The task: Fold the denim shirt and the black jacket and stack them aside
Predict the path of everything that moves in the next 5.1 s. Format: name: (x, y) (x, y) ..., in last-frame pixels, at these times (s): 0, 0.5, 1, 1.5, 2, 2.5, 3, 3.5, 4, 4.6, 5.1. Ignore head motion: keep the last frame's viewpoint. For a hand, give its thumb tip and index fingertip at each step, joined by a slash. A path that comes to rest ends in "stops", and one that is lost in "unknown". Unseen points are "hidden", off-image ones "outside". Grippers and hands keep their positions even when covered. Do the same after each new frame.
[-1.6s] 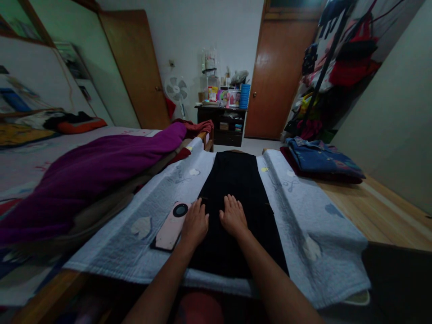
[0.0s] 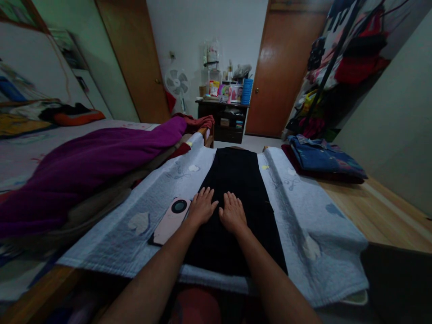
left hand: (216, 202)/(214, 191) (219, 187)/(212, 188) (217, 187)/(220, 177) (228, 178)/(220, 179) (225, 176)/(221, 170) (224, 176)/(221, 171) (223, 177)/(220, 171) (223, 177)/(220, 171) (223, 177)/(221, 171) (224, 168)/(220, 164) (225, 164)/(220, 160)

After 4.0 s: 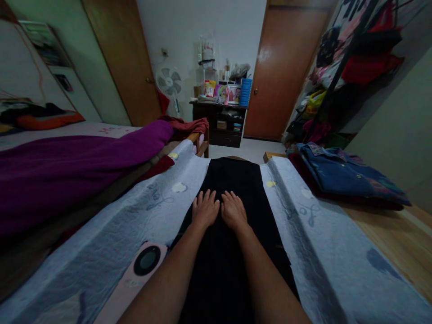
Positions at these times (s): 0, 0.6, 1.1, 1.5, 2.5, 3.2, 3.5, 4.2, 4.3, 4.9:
left hand: (217, 202)/(214, 192) (219, 188)/(214, 180) (220, 181)/(214, 175) (219, 182)/(217, 176) (223, 172)/(216, 167) (225, 166)/(218, 166) (218, 164)/(218, 161) (228, 180)/(230, 173) (229, 180)/(231, 173) (225, 170)/(224, 161)

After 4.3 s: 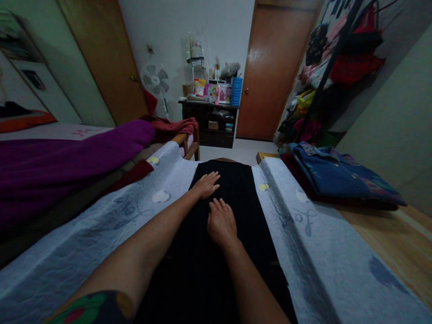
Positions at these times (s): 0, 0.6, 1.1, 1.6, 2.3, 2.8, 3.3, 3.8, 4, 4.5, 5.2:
left hand: (219, 185)/(221, 177) (214, 175)/(213, 164) (211, 177)/(212, 175) (210, 174)/(209, 169) (213, 174)/(208, 169) (211, 169)/(207, 171) (212, 176)/(212, 178) (214, 175)/(211, 168) (214, 175)/(209, 168) (211, 171)/(206, 164) (219, 205)/(222, 193)

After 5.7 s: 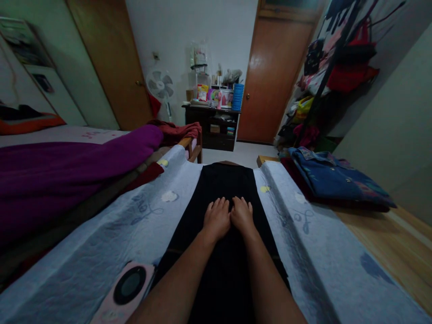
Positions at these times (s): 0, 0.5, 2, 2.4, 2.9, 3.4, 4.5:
right hand: (234, 208)/(232, 199) (234, 207)/(236, 198) (235, 181)/(244, 176) (234, 181)/(244, 177) (234, 177)/(245, 175) (236, 177)/(242, 174) (237, 189)/(247, 184)

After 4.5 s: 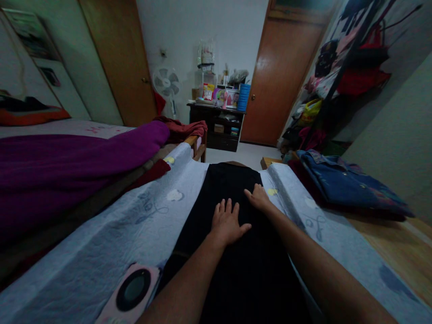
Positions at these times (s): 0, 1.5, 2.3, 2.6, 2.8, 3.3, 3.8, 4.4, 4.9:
left hand: (251, 225)/(238, 204) (249, 223)/(237, 205) (250, 224)/(238, 207) (246, 231)/(244, 215) (247, 285)/(251, 259) outside/(245, 321) outside outside outside
right hand: (244, 191)/(254, 186) (252, 216)/(259, 205) (260, 295)/(265, 259) (263, 313)/(267, 270) (263, 313)/(267, 270) outside/(244, 317) outside outside outside

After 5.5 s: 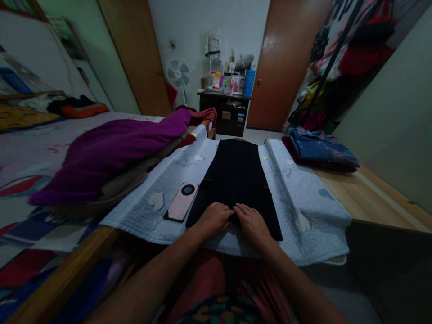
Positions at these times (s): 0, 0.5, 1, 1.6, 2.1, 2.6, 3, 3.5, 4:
black jacket: (236, 180) (238, 179) (236, 179) (234, 178) (235, 178) (243, 154) (241, 147) (239, 150) (236, 148)
left hand: (230, 222)/(235, 215) (228, 214)/(234, 208) (248, 182)/(254, 176) (258, 181)/(262, 176) (236, 169)/(242, 168) (218, 148)/(222, 153) (217, 149)/(220, 152) (222, 152)/(221, 152) (232, 144)/(233, 140)
right hand: (239, 220)/(232, 208) (241, 214)/(231, 209) (244, 208)/(234, 208) (237, 208)/(236, 204) unknown

